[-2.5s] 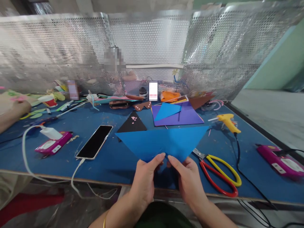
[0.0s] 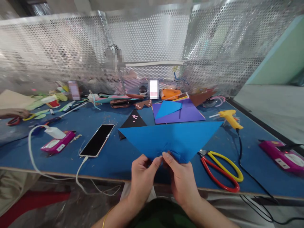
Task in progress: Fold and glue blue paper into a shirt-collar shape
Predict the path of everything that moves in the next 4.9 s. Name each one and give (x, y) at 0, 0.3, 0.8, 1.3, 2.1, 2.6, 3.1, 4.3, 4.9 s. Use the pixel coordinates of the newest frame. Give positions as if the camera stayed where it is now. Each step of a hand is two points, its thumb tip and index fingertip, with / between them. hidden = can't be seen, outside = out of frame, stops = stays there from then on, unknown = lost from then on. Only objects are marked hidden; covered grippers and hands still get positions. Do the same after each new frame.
large folded blue paper: (170, 139) (164, 140) (185, 132) (177, 135) (165, 142) (165, 142) (166, 142) (164, 139) (162, 139)
left hand: (162, 157)/(160, 164) (161, 158)/(159, 164) (140, 123)/(141, 117) unknown
right hand: (164, 152)/(167, 155) (164, 155)/(166, 153) (189, 144)/(193, 156) (186, 146)/(187, 153) (177, 155)/(174, 156) (177, 153)/(179, 164) (177, 154)/(179, 164) (178, 152)/(178, 164) (174, 154)/(175, 162)

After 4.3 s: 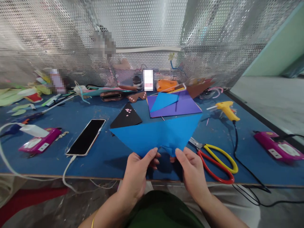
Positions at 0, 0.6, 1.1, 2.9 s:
large folded blue paper: (159, 134) (157, 135) (150, 144) (149, 145)
yellow hot glue gun: (227, 110) (227, 110) (227, 110) (269, 100)
left hand: (160, 147)/(159, 156) (158, 148)/(158, 156) (125, 160)/(115, 162) (158, 173)/(160, 156)
right hand: (173, 149)/(173, 160) (169, 151)/(170, 158) (164, 151)/(174, 136) (252, 108)/(246, 109)

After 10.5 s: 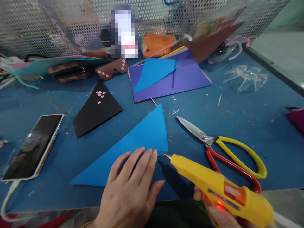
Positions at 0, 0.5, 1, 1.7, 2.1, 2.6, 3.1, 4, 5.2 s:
yellow hot glue gun: hidden (220, 182) (220, 185) (225, 187) (222, 184) (221, 183) (221, 181) (224, 186) (226, 190)
left hand: (162, 176)/(158, 153) (167, 184)/(160, 152) (171, 188)/(161, 155) (172, 187)/(161, 156) (173, 186)/(164, 155) (173, 187)/(166, 154) (169, 186)/(157, 154) (166, 197)/(162, 163) (122, 168)/(126, 142)

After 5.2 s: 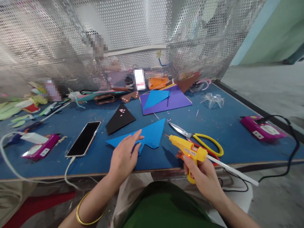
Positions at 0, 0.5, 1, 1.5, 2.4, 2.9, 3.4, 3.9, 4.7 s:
large folded blue paper: (142, 137) (141, 137) (142, 148) (144, 150) (143, 147) (145, 152) stops
yellow hot glue gun: (190, 151) (191, 151) (194, 151) (191, 151) (181, 149) (181, 153) (179, 159) (181, 160) (177, 156)
left hand: (138, 143)/(141, 130) (136, 139)/(132, 138) (137, 143)/(126, 152) (148, 155)/(147, 142) (135, 132)/(136, 132) (151, 142)/(153, 141) (151, 140)/(153, 141) (149, 140)/(152, 141) (148, 141)/(153, 142)
right hand: (184, 154)/(185, 171) (185, 154)/(180, 162) (189, 153)/(180, 157) (186, 155)/(187, 173) (175, 153)/(177, 168) (174, 156)/(176, 169) (172, 169)/(174, 159) (172, 171)/(176, 162) (166, 164)/(172, 165)

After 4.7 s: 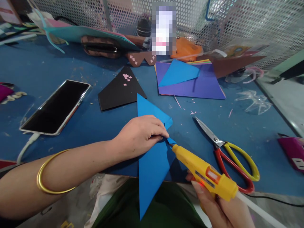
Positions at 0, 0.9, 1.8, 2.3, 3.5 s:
right hand: (191, 182)/(190, 177) (194, 186)/(193, 177) stops

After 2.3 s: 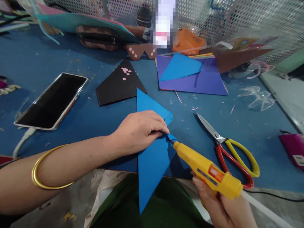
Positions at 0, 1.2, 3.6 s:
yellow hot glue gun: (208, 171) (210, 173) (219, 177)
left hand: (162, 131)/(169, 134) (162, 131)/(169, 134) (170, 133)/(169, 134)
right hand: (195, 184)/(195, 173) (197, 182)/(194, 175) (208, 187)/(198, 176)

